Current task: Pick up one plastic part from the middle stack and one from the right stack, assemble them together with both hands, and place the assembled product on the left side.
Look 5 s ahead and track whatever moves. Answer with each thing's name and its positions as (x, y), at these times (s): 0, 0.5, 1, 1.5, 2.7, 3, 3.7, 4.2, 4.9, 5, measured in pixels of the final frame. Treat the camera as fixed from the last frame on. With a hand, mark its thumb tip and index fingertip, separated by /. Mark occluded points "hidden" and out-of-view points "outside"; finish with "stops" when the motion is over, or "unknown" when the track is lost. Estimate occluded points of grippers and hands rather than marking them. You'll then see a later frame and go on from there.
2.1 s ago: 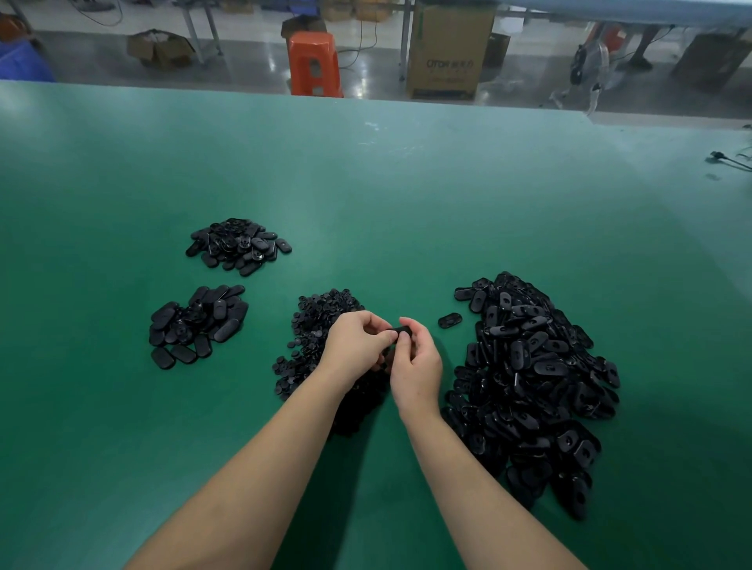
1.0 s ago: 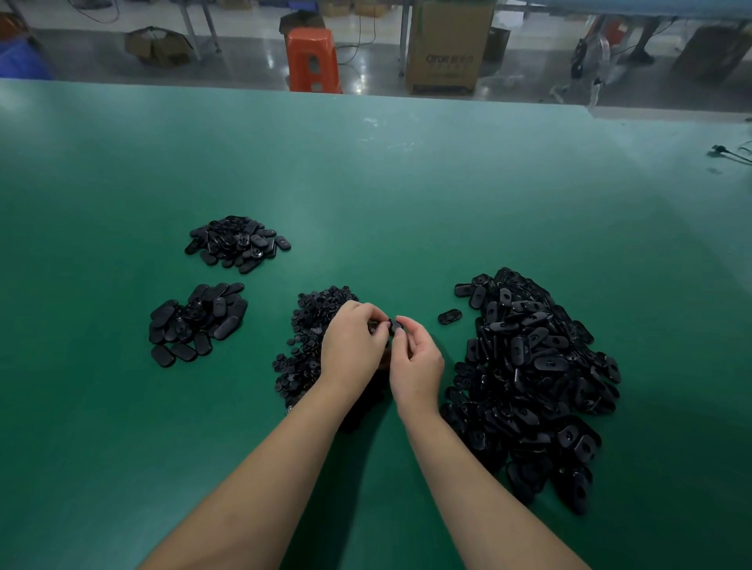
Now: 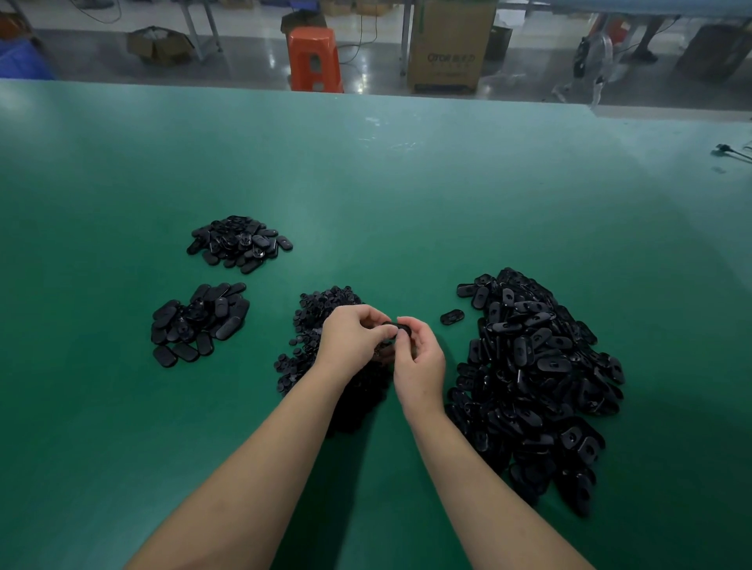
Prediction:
black oval plastic shell: (401, 329) (401, 331) (400, 331) (400, 332) (398, 332) (346, 313) (285, 303) (246, 297) stops
black oval plastic shell: (452, 317) (452, 317) (452, 317) (452, 317) (452, 317) (452, 317) (452, 317) (452, 317) (435, 315) (432, 314)
left hand: (393, 330)/(388, 328) (389, 333)/(391, 333) (388, 331)/(390, 335) (384, 337)/(387, 339) (386, 335)/(389, 338) (346, 312)/(347, 309) (234, 326)/(241, 313) (250, 315)/(248, 302) (296, 327)/(296, 321) (296, 327)/(296, 326)
right hand: (401, 334)/(395, 323) (401, 335)/(395, 324) (400, 335)/(393, 324) (400, 336)/(392, 322) (401, 334)/(392, 329) (401, 330)/(395, 322) (393, 333)/(388, 329) (393, 335)/(383, 334) (448, 324)/(436, 305) (457, 326)/(444, 315)

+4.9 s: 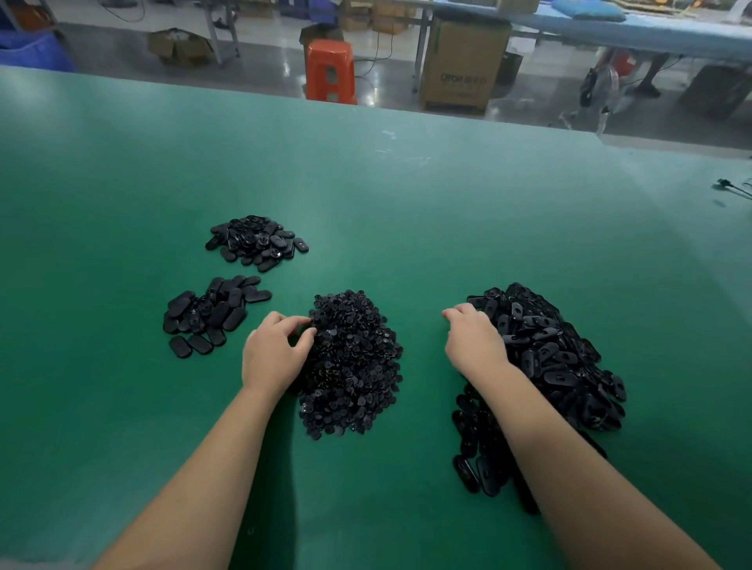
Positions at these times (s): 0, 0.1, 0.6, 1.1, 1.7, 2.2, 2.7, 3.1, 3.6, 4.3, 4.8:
black oval plastic shell: (447, 323) (444, 322) (432, 319) (422, 313) (423, 318) stops
small black plastic button: hidden hidden hidden hidden (316, 336) (318, 330) (358, 308) (387, 312) (412, 319) hidden hidden
left hand: (311, 327)/(310, 321) (311, 326)/(310, 325) (300, 328)/(308, 336) (313, 339)/(312, 337) (317, 335)/(311, 339) (318, 341)/(320, 329) (352, 312)/(358, 304) (383, 317)/(386, 312) (407, 317)/(413, 317) (402, 319)/(410, 322) (405, 323)/(412, 322)
right hand: (458, 333)/(447, 315) (467, 336)/(454, 324) (430, 309)/(427, 310) (424, 324)/(433, 307) (425, 323)/(419, 321) (422, 325)/(418, 314) (429, 328)/(419, 312) (427, 326)/(419, 318) (423, 328)/(412, 322) (421, 327)/(410, 323) (427, 327)/(416, 321)

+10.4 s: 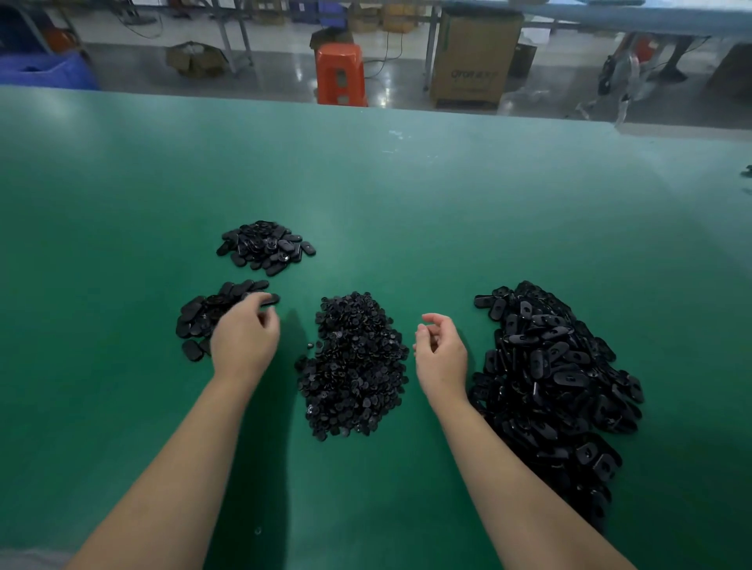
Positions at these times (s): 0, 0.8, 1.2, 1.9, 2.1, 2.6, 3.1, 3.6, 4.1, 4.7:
black oval plastic shell: hidden hidden hidden (456, 275) (442, 303) (422, 326) (421, 329) (420, 330) (417, 326) (424, 321)
black oval plastic shell: (484, 301) (478, 305) (476, 306) (474, 315) stops
small black plastic button: hidden hidden hidden hidden hidden hidden (319, 331) (309, 315) (368, 316) (399, 326)
left hand: (266, 308)/(266, 295) (309, 331)/(311, 335) (309, 330)/(312, 336) (309, 331)/(312, 337) (312, 332)/(314, 337) (320, 332)/(318, 327) (314, 328)/(316, 334) (303, 313)/(309, 320) (360, 318)/(371, 314) (389, 324)/(397, 324)
right hand: (423, 326)/(422, 320) (480, 301)/(470, 288) (494, 308)/(486, 304) (456, 276)/(456, 278) (443, 303)/(447, 292) (421, 329)/(429, 309) (419, 330)/(422, 322) (420, 329)/(423, 322) (427, 326)/(424, 319) (427, 326)/(430, 328)

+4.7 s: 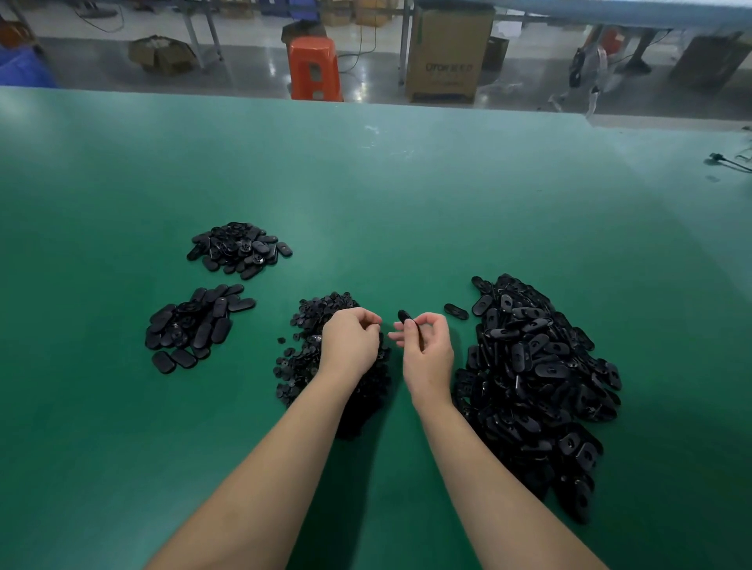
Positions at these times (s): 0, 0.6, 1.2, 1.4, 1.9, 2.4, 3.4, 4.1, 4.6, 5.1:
black oval plastic shell: (405, 320) (406, 318) (407, 324) (403, 324) (402, 320) (403, 322) (402, 327) (407, 327) (402, 326) (254, 303)
left hand: (371, 324)/(379, 323) (379, 320)/(397, 318) (382, 324)/(388, 322) (383, 324)/(390, 322) (386, 323)/(392, 322) (389, 322)/(395, 323) (389, 328)/(391, 327) (393, 329)/(394, 329) (395, 329)/(395, 327) (254, 308)/(252, 309)
right hand: (409, 324)/(412, 326) (406, 323)/(404, 324) (404, 329)/(405, 316) (411, 329)/(402, 316) (406, 329)/(399, 319) (405, 330)/(399, 320) (404, 328)/(397, 325) stops

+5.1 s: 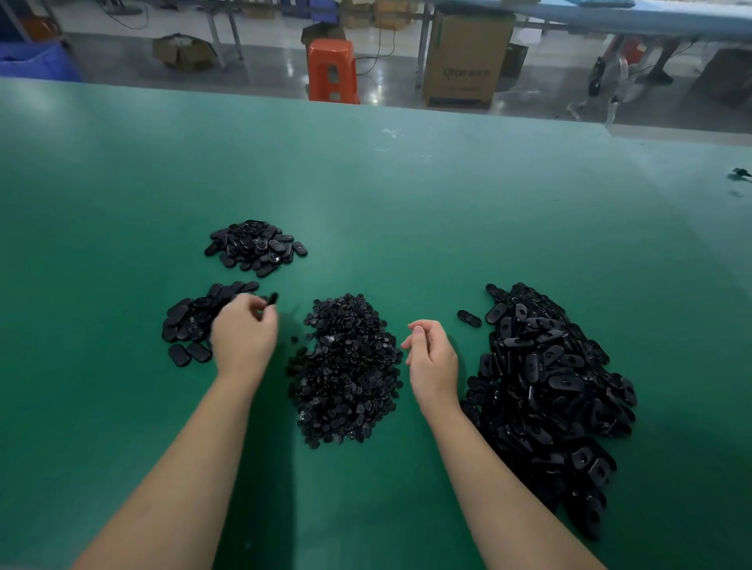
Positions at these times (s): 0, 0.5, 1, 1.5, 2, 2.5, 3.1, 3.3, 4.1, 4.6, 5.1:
black oval plastic shell: (469, 319) (469, 319) (469, 319) (469, 319) (455, 318) (452, 319) (406, 318) (405, 327) (402, 328) (409, 327) (410, 330)
small black plastic button: (295, 340) (295, 340) (295, 340) (297, 340) hidden hidden hidden hidden (384, 322) (406, 323) (408, 328)
left hand: (268, 306)/(267, 307) (253, 311)/(252, 300) (260, 342)/(267, 328) (296, 336)/(295, 335) (282, 333)/(284, 342) (281, 333)/(284, 343) (281, 333)/(284, 343) (282, 331)/(286, 340) (380, 319)/(385, 326) (399, 325)/(408, 323) (400, 332)/(403, 331)
right hand: (418, 328)/(407, 331) (412, 331)/(404, 332) (414, 336)/(405, 334) (431, 315)/(427, 308) (465, 328)/(467, 322) (452, 323)/(460, 319) (409, 323)/(412, 305) (412, 335)/(406, 318) stops

